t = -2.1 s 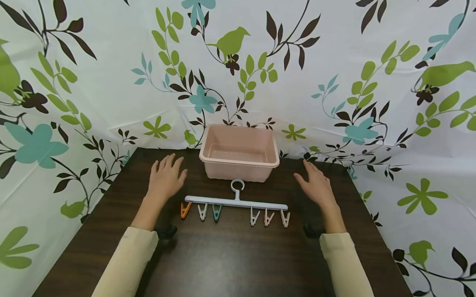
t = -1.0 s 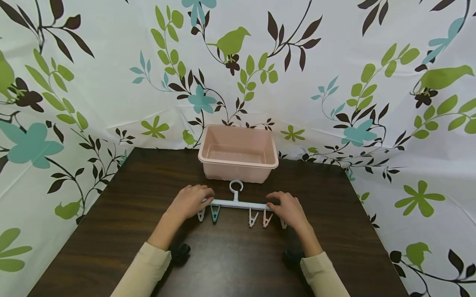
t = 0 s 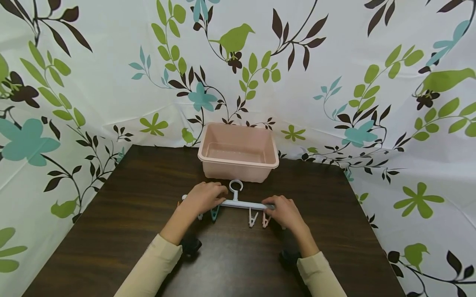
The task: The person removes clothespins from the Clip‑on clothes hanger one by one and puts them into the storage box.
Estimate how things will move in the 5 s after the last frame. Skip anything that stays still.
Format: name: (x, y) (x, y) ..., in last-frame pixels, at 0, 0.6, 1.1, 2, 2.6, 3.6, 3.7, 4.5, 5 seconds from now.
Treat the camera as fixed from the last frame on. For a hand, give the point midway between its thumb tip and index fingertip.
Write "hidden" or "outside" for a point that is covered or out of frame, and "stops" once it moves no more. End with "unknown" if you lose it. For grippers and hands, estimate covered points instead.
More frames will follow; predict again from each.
white clip-on clothes hanger: (235, 203) (236, 203) (235, 203) (236, 205) (236, 201) (235, 187) (235, 185) (224, 174) (223, 173)
pink clothespin: (266, 220) (265, 221) (266, 222) (268, 222) (265, 214) hidden hidden (262, 180) (262, 179)
white clothespin: (252, 219) (252, 218) (252, 219) (253, 220) (254, 215) (255, 197) (255, 195) (247, 182) (246, 181)
left hand: (224, 200) (221, 204) (220, 206) (221, 204) (223, 206) (227, 189) (226, 188) (215, 179) (213, 178)
right hand: (261, 210) (257, 210) (256, 210) (259, 211) (260, 208) (263, 193) (264, 191) (288, 167) (283, 169)

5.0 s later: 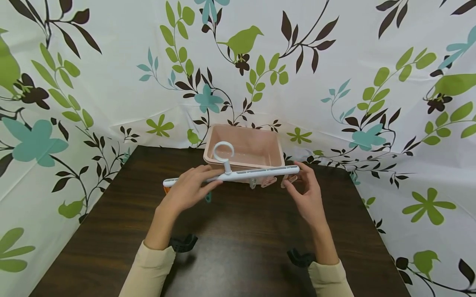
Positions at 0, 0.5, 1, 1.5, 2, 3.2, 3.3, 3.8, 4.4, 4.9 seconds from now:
pale pink clothespin: (289, 179) (288, 180) (290, 181) (293, 180) (296, 182) (299, 183) (299, 184) (300, 184) (299, 183) (298, 179)
right hand: (290, 172) (283, 180) (284, 183) (288, 179) (295, 180) (302, 185) (301, 186) (298, 185) (301, 186) (299, 181)

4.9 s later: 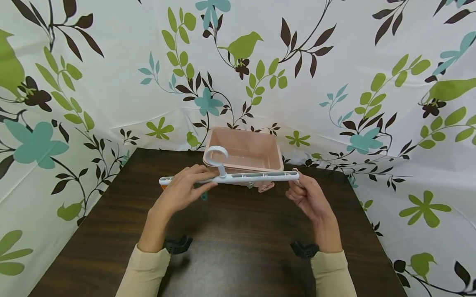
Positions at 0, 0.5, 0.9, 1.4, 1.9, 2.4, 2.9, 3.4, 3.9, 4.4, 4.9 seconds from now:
white clip-on clothes hanger: (225, 178) (223, 177) (221, 175) (220, 173) (217, 172) (215, 172) (215, 171) (215, 171) (214, 170) (214, 168) (212, 165)
pale pink clothespin: (297, 181) (295, 181) (294, 176) (292, 167) (274, 151) (265, 150) (259, 152) hidden hidden hidden hidden
pink clothespin: (266, 186) (264, 186) (264, 183) (262, 181) (261, 178) (257, 176) (257, 175) (257, 176) (256, 175) (256, 172) (255, 168)
white clothespin: (249, 185) (243, 186) (242, 185) (241, 184) (239, 182) (237, 181) (237, 180) (237, 181) (237, 179) (236, 177) (236, 172)
left hand: (214, 182) (213, 181) (210, 180) (209, 178) (207, 177) (204, 176) (204, 175) (205, 176) (205, 175) (204, 173) (202, 171)
right hand: (298, 183) (294, 183) (295, 176) (290, 163) (275, 152) (261, 149) (256, 151) (257, 152) (260, 151) (263, 156) (257, 164)

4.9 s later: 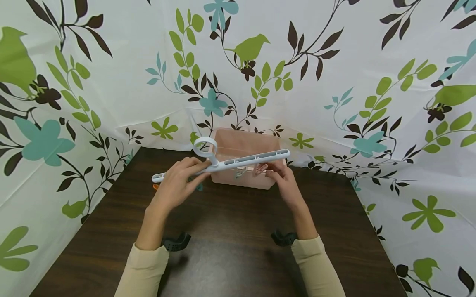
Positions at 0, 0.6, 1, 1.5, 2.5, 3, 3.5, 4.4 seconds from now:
white clip-on clothes hanger: (217, 166) (217, 164) (218, 164) (218, 164) (219, 161) (221, 162) (222, 165) (225, 171)
pink clothespin: (260, 169) (261, 167) (261, 168) (261, 168) (265, 168) (268, 170) (272, 172) (281, 173)
white clothespin: (240, 172) (240, 169) (241, 167) (242, 168) (241, 167) (242, 169) (244, 172) (246, 182)
left hand: (207, 172) (207, 171) (207, 171) (206, 171) (201, 164) (201, 165) (202, 167) (207, 172)
right hand: (262, 165) (257, 171) (259, 167) (260, 170) (266, 169) (267, 168) (270, 174) (277, 179)

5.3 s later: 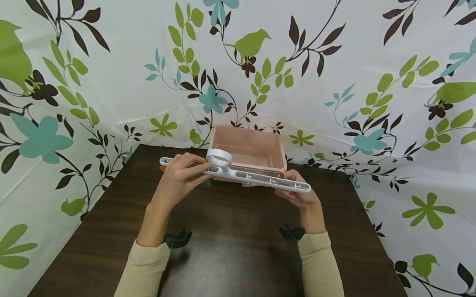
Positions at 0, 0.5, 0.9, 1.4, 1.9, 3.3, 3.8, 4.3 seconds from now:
white clip-on clothes hanger: (228, 172) (225, 170) (220, 166) (217, 164) (218, 164) (217, 162) stops
pink clothespin: (282, 177) (280, 174) (273, 165) (267, 154) (263, 144) hidden hidden hidden
white clothespin: (248, 184) (246, 176) (243, 173) (241, 171) stops
left hand: (208, 174) (203, 172) (198, 168) (196, 167) stops
right hand: (279, 186) (277, 176) (275, 164) (270, 154) (256, 144) (245, 148) (245, 164) (234, 173)

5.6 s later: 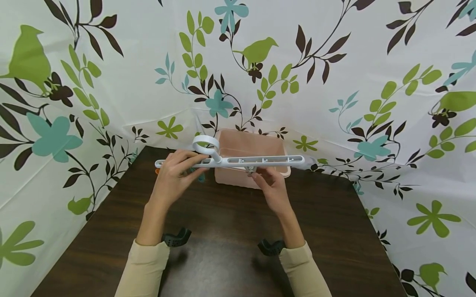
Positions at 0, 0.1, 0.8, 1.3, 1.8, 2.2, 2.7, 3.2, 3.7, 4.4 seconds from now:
white clothespin: (251, 170) (251, 170) (256, 169) (261, 166) (259, 166) (258, 166) (262, 166) (267, 163) (262, 148) (258, 151)
right hand: (250, 171) (250, 171) (256, 170) (259, 168) (258, 172) (258, 169) (260, 168) (264, 161) (264, 150) (255, 152)

